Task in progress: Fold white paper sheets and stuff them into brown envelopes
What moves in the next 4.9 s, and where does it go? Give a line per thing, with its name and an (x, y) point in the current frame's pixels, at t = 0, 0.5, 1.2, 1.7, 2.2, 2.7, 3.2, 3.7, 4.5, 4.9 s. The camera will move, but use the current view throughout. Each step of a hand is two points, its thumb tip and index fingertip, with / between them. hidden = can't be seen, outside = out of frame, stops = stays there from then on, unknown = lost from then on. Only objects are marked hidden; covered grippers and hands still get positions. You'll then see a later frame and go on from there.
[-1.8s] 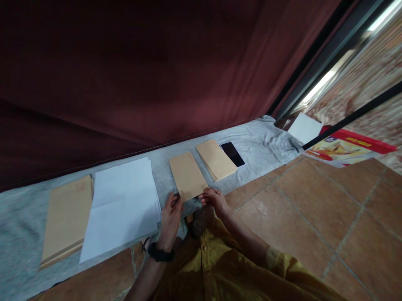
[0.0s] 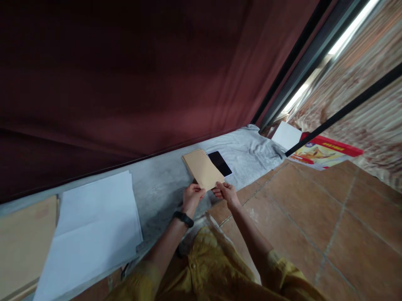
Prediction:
white paper sheet: (92, 229) (92, 229) (92, 229) (93, 228) (95, 227) (84, 228) (117, 212) (158, 199) (165, 198) (166, 197)
left hand: (207, 190)/(203, 189) (208, 193)/(205, 193) (76, 262)/(39, 269) (78, 260)/(44, 264) (71, 265)/(56, 264) (61, 265)/(56, 269) (98, 248)/(90, 250) (147, 226)/(146, 221) (153, 226)/(147, 218) (153, 228)/(146, 216)
right hand: (216, 181)/(218, 188) (220, 180)/(219, 189) (149, 228)/(147, 229) (139, 237)/(138, 232) (139, 239)/(137, 236) (139, 233)/(140, 232) (165, 206)/(161, 215) unknown

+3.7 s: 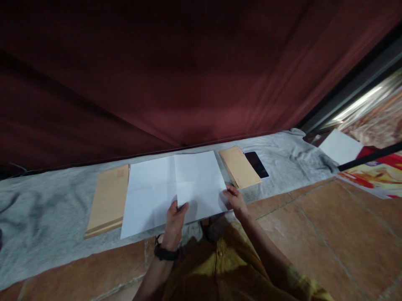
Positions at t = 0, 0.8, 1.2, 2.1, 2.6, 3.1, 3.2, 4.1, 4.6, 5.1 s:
left hand: (190, 204)/(187, 199) (192, 205)/(186, 197) (192, 207)/(186, 196) (210, 202)/(208, 188) (219, 200)/(216, 185) (219, 198)/(214, 185) (218, 198)/(214, 185) (206, 199)/(201, 186) (207, 199)/(202, 186) (204, 198)/(206, 186)

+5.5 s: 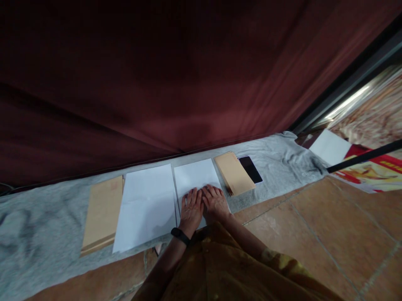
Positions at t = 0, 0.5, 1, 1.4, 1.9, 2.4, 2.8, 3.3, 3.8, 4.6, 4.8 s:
left hand: (200, 204)/(201, 192) (201, 202)/(202, 191) (201, 202)/(198, 191) (197, 203)/(194, 192) (194, 205)/(190, 194) (194, 205)/(190, 194) (194, 205)/(190, 194) (194, 205)/(190, 194) (193, 206)/(190, 195) (173, 213)/(184, 200) (175, 214)/(186, 200)
right hand: (204, 198)/(203, 189) (206, 198)/(204, 188) (210, 196)/(208, 187) (211, 196)/(210, 186) (214, 196)/(213, 186) (214, 196)/(214, 185) (204, 199)/(203, 190) (217, 200)/(215, 189) (227, 207)/(225, 202) (227, 210)/(226, 209) (227, 210)/(227, 209)

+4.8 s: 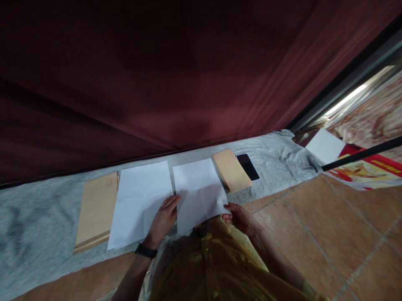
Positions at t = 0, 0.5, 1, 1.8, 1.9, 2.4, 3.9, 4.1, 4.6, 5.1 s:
white paper sheet: (199, 191) (200, 188) (198, 181) stops
left hand: (172, 211)/(182, 197) (178, 212)/(187, 203) (183, 195)/(182, 197) (182, 191)/(179, 182) (182, 191)/(179, 181) (182, 190)/(175, 179) (201, 207)/(195, 193) (199, 209)/(190, 195) (197, 209)/(184, 196) (207, 210)/(200, 194)
right hand: (224, 207)/(224, 206) (230, 200)/(225, 202) (224, 190)/(218, 189) (209, 199)/(205, 190) (207, 199)/(203, 190) (205, 199)/(202, 188) (207, 198)/(205, 187) (208, 198)/(206, 187) (211, 199)/(209, 188) (210, 199)/(210, 188)

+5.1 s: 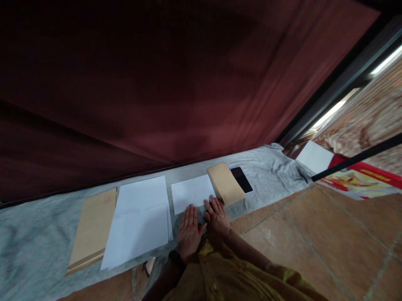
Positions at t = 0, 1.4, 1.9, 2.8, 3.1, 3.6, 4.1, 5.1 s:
left hand: (203, 224)/(195, 208) (193, 223)/(190, 209) (195, 223)/(184, 210) (201, 224)/(195, 209) (202, 224)/(193, 210) (196, 223)/(192, 210) (188, 219)/(184, 210) (182, 217)/(179, 214)
right hand: (206, 213)/(205, 202) (196, 219)/(195, 207) (206, 213)/(209, 200) (208, 215)/(213, 201) (208, 215)/(213, 202) (205, 215)/(207, 203) stops

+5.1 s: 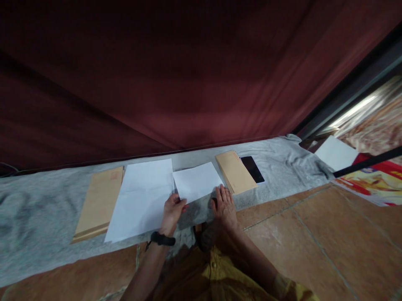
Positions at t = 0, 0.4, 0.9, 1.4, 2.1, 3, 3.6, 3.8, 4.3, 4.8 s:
white paper sheet: (197, 182) (193, 186) (195, 188) (194, 193) (195, 189) (203, 190) stops
left hand: (187, 200)/(184, 197) (192, 207)/(188, 204) (204, 211)/(199, 204) (210, 215)/(206, 209) (197, 209)/(195, 208) (183, 197)/(182, 198) (205, 216)/(206, 200) (207, 221)/(207, 203) (207, 223)/(206, 204) (204, 224)/(201, 205)
right hand: (214, 201)/(217, 188) (213, 205)/(211, 191) (213, 207)/(210, 193) (212, 208)/(206, 195) (212, 206)/(206, 198) (214, 208)/(209, 198) (212, 217)/(205, 203) (213, 220)/(206, 206) (213, 219)/(207, 206) (222, 217)/(216, 203)

